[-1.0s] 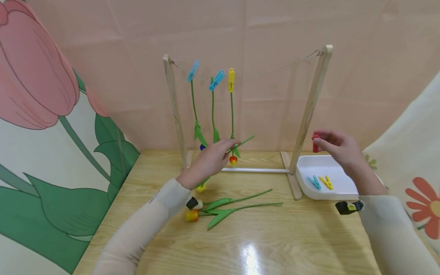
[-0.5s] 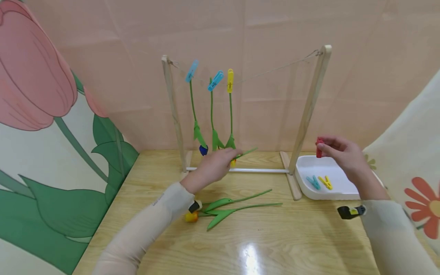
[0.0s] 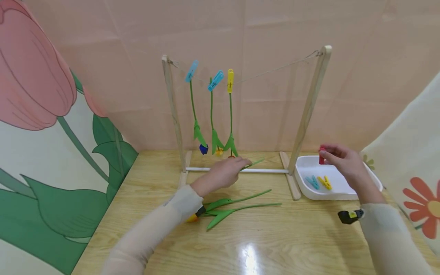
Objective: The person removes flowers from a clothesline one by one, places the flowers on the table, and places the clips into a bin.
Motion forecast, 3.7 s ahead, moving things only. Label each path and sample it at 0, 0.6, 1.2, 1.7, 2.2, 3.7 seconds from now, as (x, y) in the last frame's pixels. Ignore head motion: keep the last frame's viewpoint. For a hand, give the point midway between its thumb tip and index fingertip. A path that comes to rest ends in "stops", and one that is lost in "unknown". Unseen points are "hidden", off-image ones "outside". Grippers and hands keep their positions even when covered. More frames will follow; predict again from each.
yellow tulip: (242, 168) (247, 174) (233, 184) (233, 185) (228, 196) (228, 196)
red clothespin: (322, 155) (332, 164) (339, 174) (343, 177) (338, 185) hidden
left hand: (253, 168) (257, 174) (259, 177) (262, 177) (261, 177) (240, 117)
right hand: (329, 151) (337, 160) (343, 172) (349, 174) (347, 169) (276, 94)

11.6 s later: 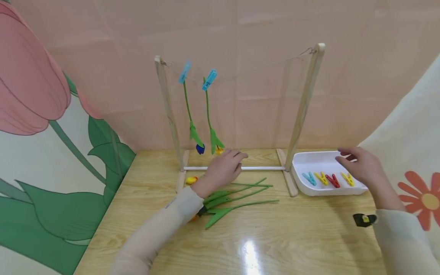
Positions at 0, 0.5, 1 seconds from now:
left hand: (252, 161) (238, 142) (223, 125)
right hand: (344, 154) (318, 135) (283, 107)

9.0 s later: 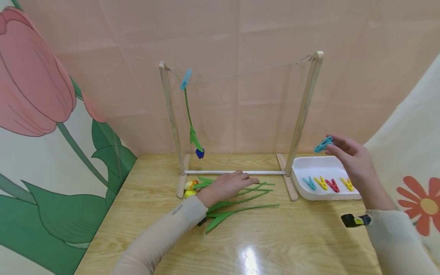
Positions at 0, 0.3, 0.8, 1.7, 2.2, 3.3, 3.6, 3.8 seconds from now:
yellow-orange tulip: (225, 183) (226, 185) (225, 185) (233, 197) stops
blue clothespin: (323, 144) (329, 149) (335, 152) (336, 160) (327, 163) (313, 175) stops
left hand: (258, 183) (259, 185) (259, 187) (258, 187) (249, 181) (225, 161) (216, 151) (210, 144)
right hand: (336, 142) (341, 145) (347, 148) (343, 156) (332, 159) (311, 146) (301, 142) (295, 134)

